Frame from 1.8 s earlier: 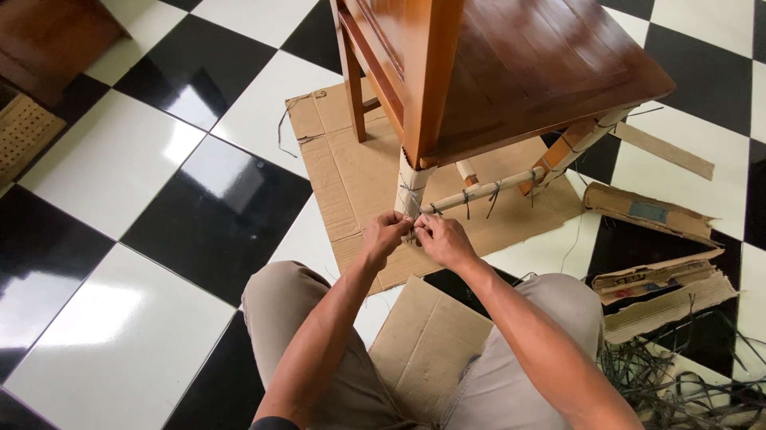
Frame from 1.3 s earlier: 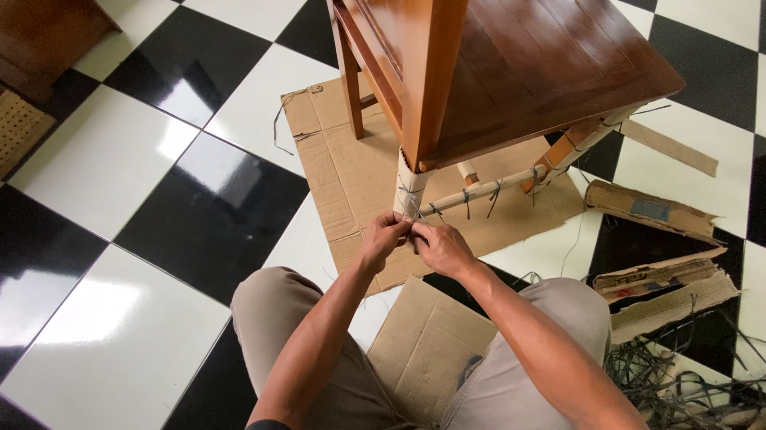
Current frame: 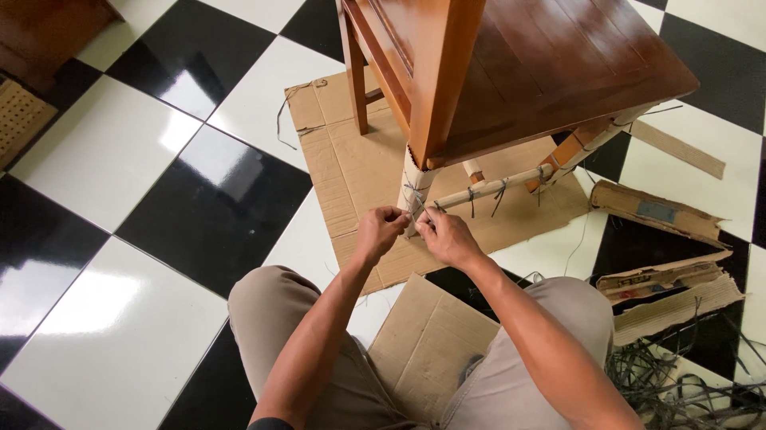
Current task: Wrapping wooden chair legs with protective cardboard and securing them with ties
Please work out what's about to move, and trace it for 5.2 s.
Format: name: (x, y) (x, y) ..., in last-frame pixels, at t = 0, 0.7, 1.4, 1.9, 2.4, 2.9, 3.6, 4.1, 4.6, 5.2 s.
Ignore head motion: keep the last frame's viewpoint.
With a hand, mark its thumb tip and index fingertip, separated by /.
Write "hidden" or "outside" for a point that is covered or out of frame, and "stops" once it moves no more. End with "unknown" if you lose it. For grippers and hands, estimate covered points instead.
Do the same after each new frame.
left hand: (410, 221)/(409, 220) (412, 217)/(412, 222) (406, 220)/(405, 221) (405, 207)/(408, 212) (408, 211)/(409, 214) (410, 226)/(411, 216) (397, 211)/(394, 213) (399, 203)/(399, 206) (396, 209)/(395, 210) (404, 211)/(404, 213)
right hand: (419, 227)/(421, 229) (417, 231)/(421, 220) (418, 220)/(411, 217) (412, 216)/(412, 218) (416, 213)/(420, 212) (413, 220)/(412, 220) (417, 214)/(421, 213) (421, 219)/(418, 217) (433, 211)/(430, 208) (432, 220)/(429, 215)

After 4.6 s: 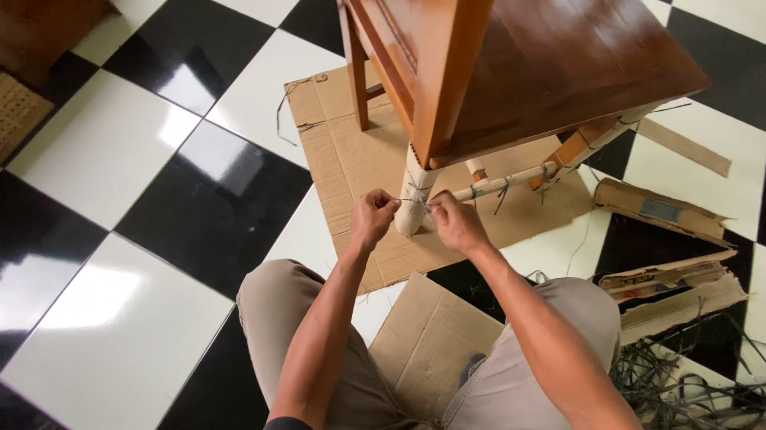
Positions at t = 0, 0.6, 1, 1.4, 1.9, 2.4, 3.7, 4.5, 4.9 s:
left hand: (397, 206)/(397, 208) (406, 209)/(406, 210) (419, 215)/(418, 219) (417, 224)/(419, 221) (410, 227)/(418, 219) (409, 217)/(409, 214) (415, 210)/(416, 213) (413, 209)/(415, 216) (413, 213)/(414, 208)
right hand: (436, 209)/(432, 207) (434, 219)/(431, 213) (415, 233)/(414, 227) (424, 214)/(425, 214) (426, 209)/(426, 207) (422, 212)/(417, 207) stops

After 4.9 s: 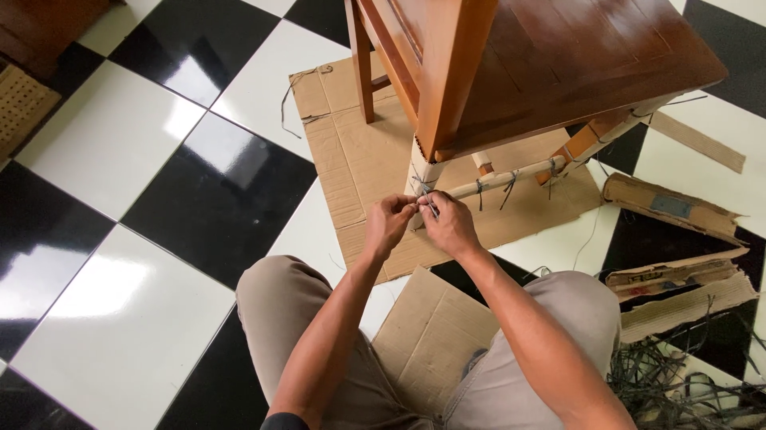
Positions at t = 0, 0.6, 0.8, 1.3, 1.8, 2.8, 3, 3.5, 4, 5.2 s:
dark plastic tie string: hidden hidden hidden hidden hidden hidden hidden (605, 333) (508, 270) (473, 271)
left hand: (414, 209)/(416, 204) (409, 202)/(411, 201) (406, 195)/(407, 194) (407, 195)/(407, 193) (411, 209)/(411, 207) (472, 290)/(471, 287) (472, 294)/(471, 290) (471, 294)/(471, 291) (490, 277)/(481, 283) (451, 242)/(449, 246)
right hand: (424, 210)/(421, 205) (426, 210)/(427, 203) (433, 209)/(433, 207) (431, 225)/(431, 223) (448, 248)/(449, 252) (500, 323)/(499, 318) (516, 321)/(516, 319) (587, 336)/(615, 332) (506, 299)/(509, 282) (505, 285)/(504, 288)

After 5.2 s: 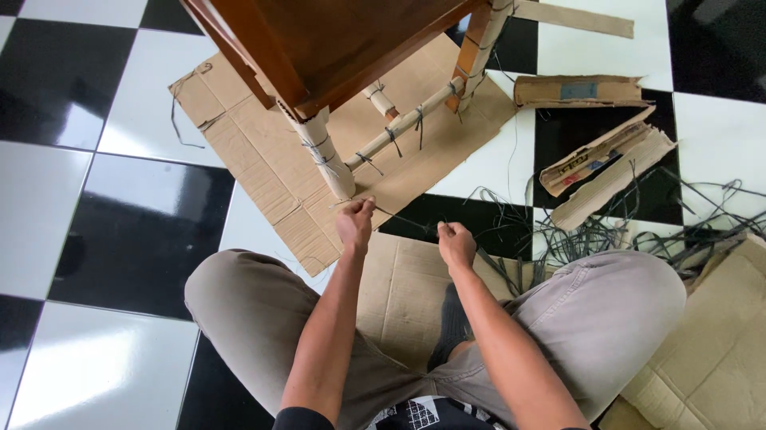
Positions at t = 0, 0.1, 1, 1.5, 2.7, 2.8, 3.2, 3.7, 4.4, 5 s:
dark plastic tie string: (406, 220) (411, 223) (349, 174) (335, 150) (324, 155) (328, 161) (338, 188) (345, 199) (347, 205) (343, 197)
left hand: (372, 200)/(373, 205) (384, 204)/(382, 207) (316, 175)/(321, 179) (306, 142)/(313, 140) (309, 167)/(309, 166) (312, 174)/(313, 172) (324, 196)/(326, 195) (338, 203)/(339, 203) (346, 198)/(347, 200) (348, 202)/(347, 201)
right hand: (441, 223)/(443, 226) (436, 216)/(440, 218) (381, 175)/(383, 171) (356, 141)/(361, 151) (346, 149)/(348, 154) (347, 154)/(351, 158) (353, 178)/(356, 177) (355, 195)/(355, 196) (351, 209)/(350, 206) (337, 192)/(339, 187)

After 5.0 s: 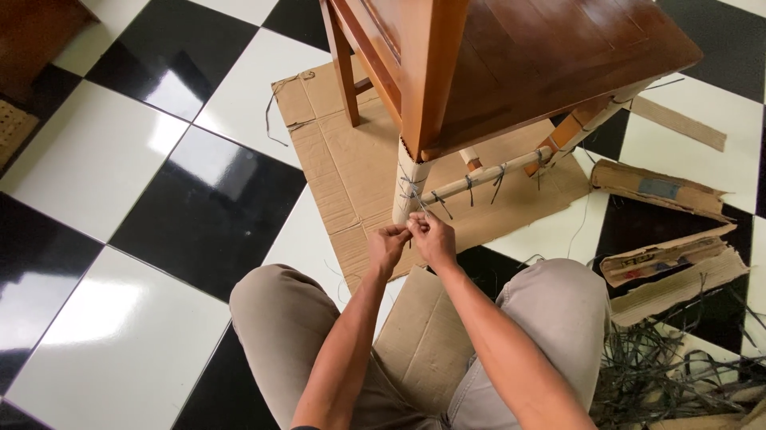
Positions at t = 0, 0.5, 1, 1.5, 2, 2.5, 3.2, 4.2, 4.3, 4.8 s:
dark plastic tie string: (410, 228) (408, 230) (405, 220) (402, 215) (407, 217) (404, 220) (406, 209) (404, 208) (404, 208) (405, 227)
left hand: (413, 234)/(411, 233) (411, 243)/(414, 237) (401, 226)/(403, 220) (403, 216)/(402, 214) (407, 219)/(406, 219) (407, 229)/(406, 217) (391, 210)/(390, 209) (388, 209)/(388, 208) (388, 213)/(388, 210) (399, 225)/(399, 226)
right hand: (409, 223)/(411, 218) (410, 225)/(404, 220) (413, 225)/(404, 221) (410, 224)/(407, 221) (410, 222)/(409, 218) (412, 224)/(406, 221) (424, 216)/(428, 213) (425, 225)/(418, 223) (425, 219)/(419, 218) (419, 233)/(411, 230)

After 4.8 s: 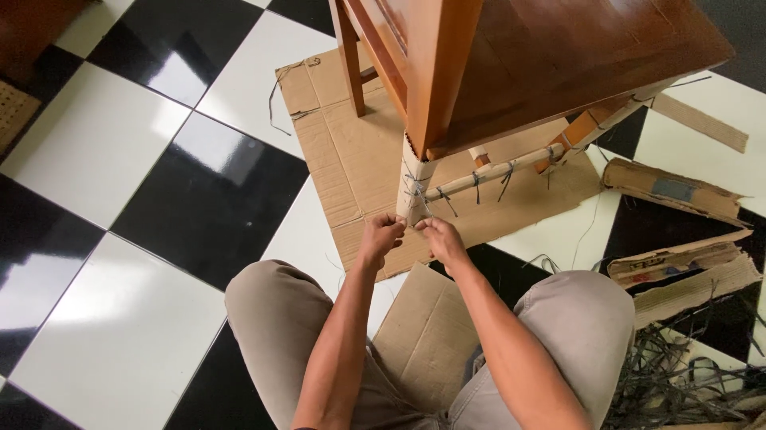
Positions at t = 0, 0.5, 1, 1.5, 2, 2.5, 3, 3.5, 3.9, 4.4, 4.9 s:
right hand: (425, 231)/(417, 228) (422, 237)/(417, 233) (420, 216)/(423, 218) (419, 218)/(412, 214) (415, 215)/(413, 214) stops

